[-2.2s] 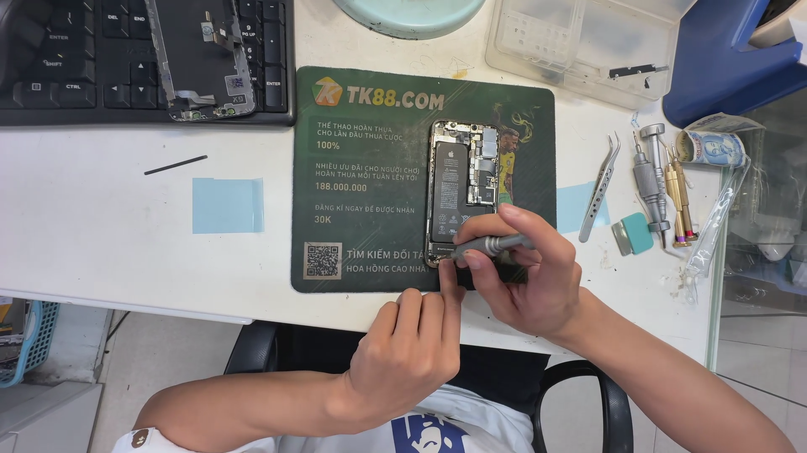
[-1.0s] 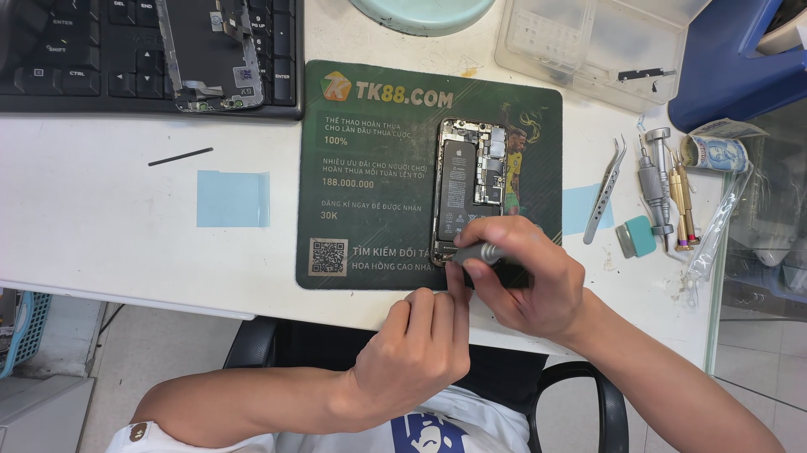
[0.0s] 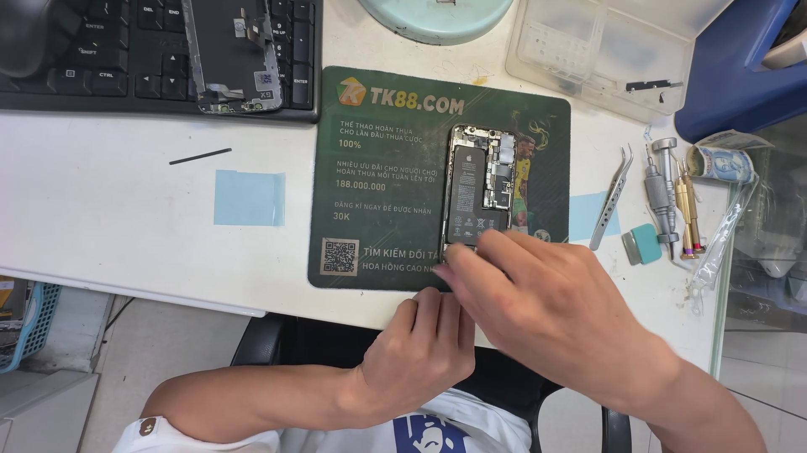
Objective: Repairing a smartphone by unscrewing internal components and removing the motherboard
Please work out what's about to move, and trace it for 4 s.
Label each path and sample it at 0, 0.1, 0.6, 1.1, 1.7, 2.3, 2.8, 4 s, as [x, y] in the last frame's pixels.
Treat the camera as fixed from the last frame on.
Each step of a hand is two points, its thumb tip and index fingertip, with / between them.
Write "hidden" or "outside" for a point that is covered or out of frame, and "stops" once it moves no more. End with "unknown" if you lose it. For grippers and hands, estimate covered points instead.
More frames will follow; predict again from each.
opened smartphone body with battery: [478, 199] [478, 199] [478, 199] [478, 199] [477, 192] [428, 209] [392, 190] [443, 198]
silver precision screwdriver with spiral grip: [470, 255] [471, 255] [475, 258] [678, 211] [658, 201] stops
gray precision screwdriver with smooth grip: [657, 193] [657, 193] [657, 193] [657, 193] [668, 189] [678, 195] [711, 190] [553, 139]
left hand: [444, 311]/[444, 327] [448, 310]/[445, 318] [460, 294]/[445, 310] [479, 286]/[471, 263] [503, 249]/[478, 172] [427, 270]/[370, 139] [367, 236]/[325, 116] [451, 266]/[410, 185]
right hand: [451, 269]/[475, 280] [451, 269]/[464, 260] [458, 274]/[446, 235] [664, 233]/[648, 210] [666, 205]/[677, 178] [666, 207]/[690, 204] [699, 200]/[730, 198] [533, 143]/[577, 99]

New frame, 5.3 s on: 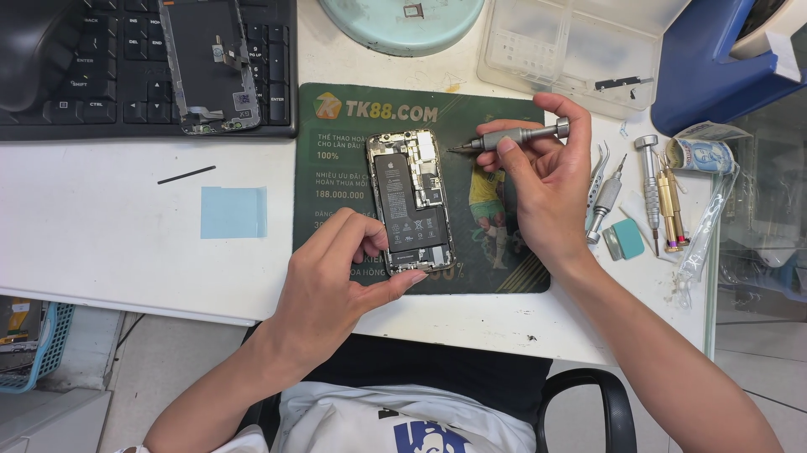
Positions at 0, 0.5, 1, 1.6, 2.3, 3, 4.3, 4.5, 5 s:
opened smartphone body with battery: [410, 203] [410, 203] [410, 203] [410, 203] [410, 203] [452, 205] [462, 199] stops
gray precision screwdriver with smooth grip: [507, 138] [517, 160] [496, 199] [637, 141] [585, 160] [637, 160] [607, 183] [713, 134] [702, 127]
left hand: [421, 272]/[381, 255] [423, 238]/[411, 222] [448, 229]/[441, 224] [356, 185]/[364, 184] [295, 210]/[304, 216] [421, 238]/[411, 245] [421, 119]/[410, 122] [414, 104]/[390, 119] [416, 107]/[415, 112]
right hand: [505, 140]/[535, 107] [517, 162]/[542, 121] [505, 188]/[524, 145] [618, 135]/[690, 101] [584, 152]/[627, 103] [610, 144]/[644, 97] [558, 186]/[581, 129] [626, 154]/[673, 95] [601, 166]/[638, 114]

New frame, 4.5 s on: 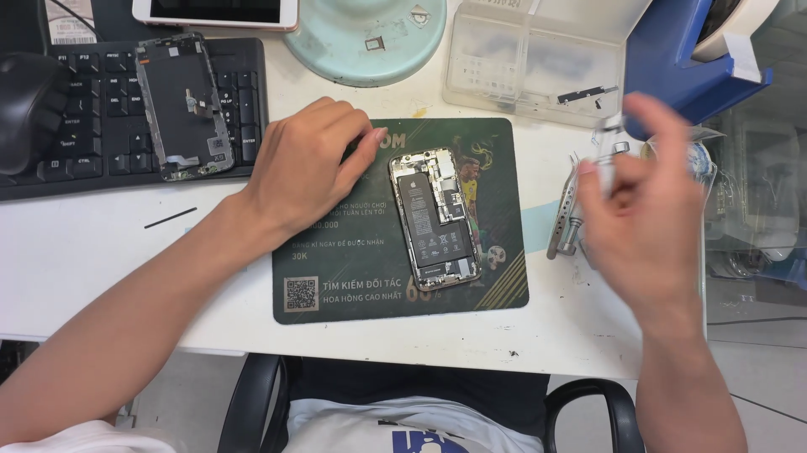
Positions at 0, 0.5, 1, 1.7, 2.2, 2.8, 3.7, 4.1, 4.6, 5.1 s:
silver precision screwdriver with spiral grip: [576, 216] hidden hidden hidden hidden [588, 207] [546, 194] [502, 195] [500, 195] [495, 193]
gray precision screwdriver with smooth grip: [605, 170] [598, 162] [558, 187] [552, 187] [536, 186] stops
left hand: [378, 132]/[357, 148] [378, 136]/[377, 141] [385, 142]/[358, 167] [402, 167]/[388, 168] [413, 181]/[399, 182] [421, 187]/[400, 187] [442, 217]/[422, 216] [444, 219]/[423, 218] [448, 224]/[421, 223] [449, 227]/[424, 224]
right hand: [586, 166]/[625, 106] [565, 178]/[596, 125] [522, 200]/[543, 154] [524, 200]/[541, 160] [539, 192]/[556, 156] [590, 203]/[600, 212] [549, 193]/[552, 179] [496, 197]/[528, 146] [490, 196]/[524, 151] [483, 195]/[517, 152]

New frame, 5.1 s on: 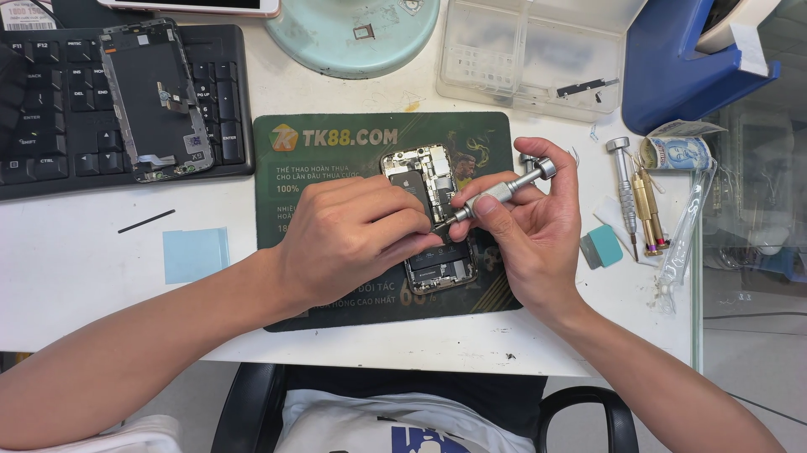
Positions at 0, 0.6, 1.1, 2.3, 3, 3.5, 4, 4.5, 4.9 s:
silver precision screwdriver with spiral grip: [493, 198] [489, 197] [487, 198] [433, 281] [420, 288] [416, 284] [415, 286] [450, 285] [507, 257]
left hand: [443, 233]/[417, 230] [444, 231]/[412, 232] [443, 234]/[413, 230] [421, 241]/[403, 228] [425, 235]/[399, 230] [429, 229]/[397, 228] [426, 233]/[397, 230] [425, 249]/[416, 240] [442, 288]/[438, 275]
right hand: [479, 199]/[515, 152] [477, 198]/[508, 152] [474, 200]/[504, 154] [438, 292]/[437, 267] [423, 300]/[413, 267] [423, 288]/[407, 252] [435, 307]/[411, 289] [458, 287]/[443, 275] [509, 270]/[571, 200]

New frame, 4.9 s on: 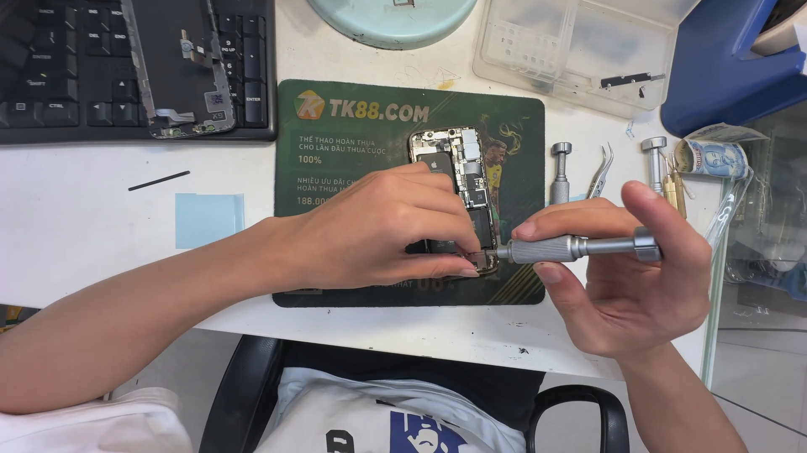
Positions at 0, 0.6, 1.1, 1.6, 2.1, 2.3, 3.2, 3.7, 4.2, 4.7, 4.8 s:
opened smartphone body with battery: [454, 203] [454, 203] [454, 203] [454, 203] [454, 203] [454, 203] [453, 204] [459, 225] [470, 227] [478, 223] [478, 225]
silver precision screwdriver with spiral grip: [555, 249] [680, 198] [700, 192] [699, 194] [690, 192] [687, 188] [581, 179] [649, 156] stops
left hand: [474, 276]/[469, 263] [397, 106]/[377, 146] [349, 43]/[331, 53] [369, 81]/[340, 93] [346, 67]/[341, 70] [346, 66]/[343, 77] [411, 263]/[498, 170] [446, 277]/[494, 154] [443, 272]/[484, 152] [439, 264]/[490, 163] [439, 263]/[489, 169]
right hand: [548, 264]/[634, 194] [668, 198]/outside [688, 191]/[764, 154] [676, 190]/outside [663, 190]/[801, 121] [660, 187]/[791, 125] [539, 198]/[560, 145] [534, 200]/[528, 177] [513, 213]/[501, 199] [553, 194]/[529, 187] [561, 193]/[534, 188]

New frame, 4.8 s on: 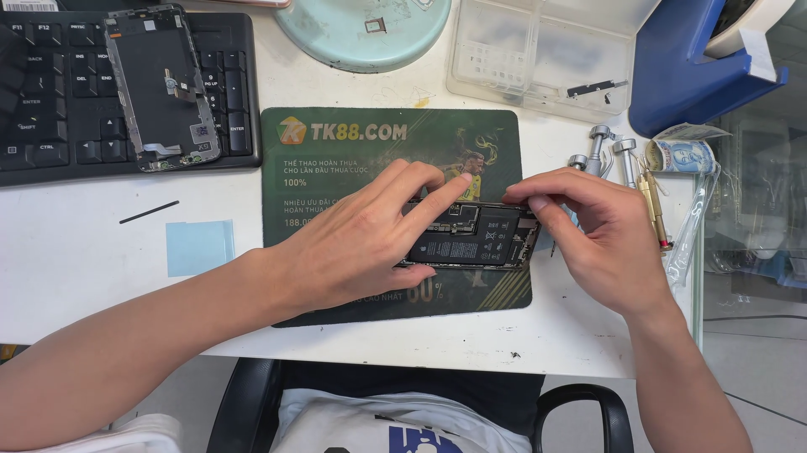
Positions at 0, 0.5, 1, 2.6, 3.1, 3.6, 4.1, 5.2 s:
opened smartphone body with battery: [462, 234] [457, 231] [453, 240] [434, 237] [434, 237] [434, 237] [436, 237] [461, 250]
small SIM card tray: [375, 25] [375, 25] [375, 25] [376, 20] [483, 159] [490, 252] [535, 188] [483, 213]
left hand: [428, 274]/[466, 181] [415, 260]/[447, 195] [443, 264]/[438, 220] [379, 26]/[360, 15] [481, 162]/[466, 159] [493, 277]/[478, 246] [402, 282]/[382, 219] [418, 221]/[425, 238]
right hand: [539, 198]/[512, 196] [519, 215]/[512, 202] [523, 227]/[516, 221] [582, 170]/[583, 162] [544, 200]/[538, 185] [499, 250]/[500, 248] [546, 186]/[549, 178] [492, 212]/[488, 208]

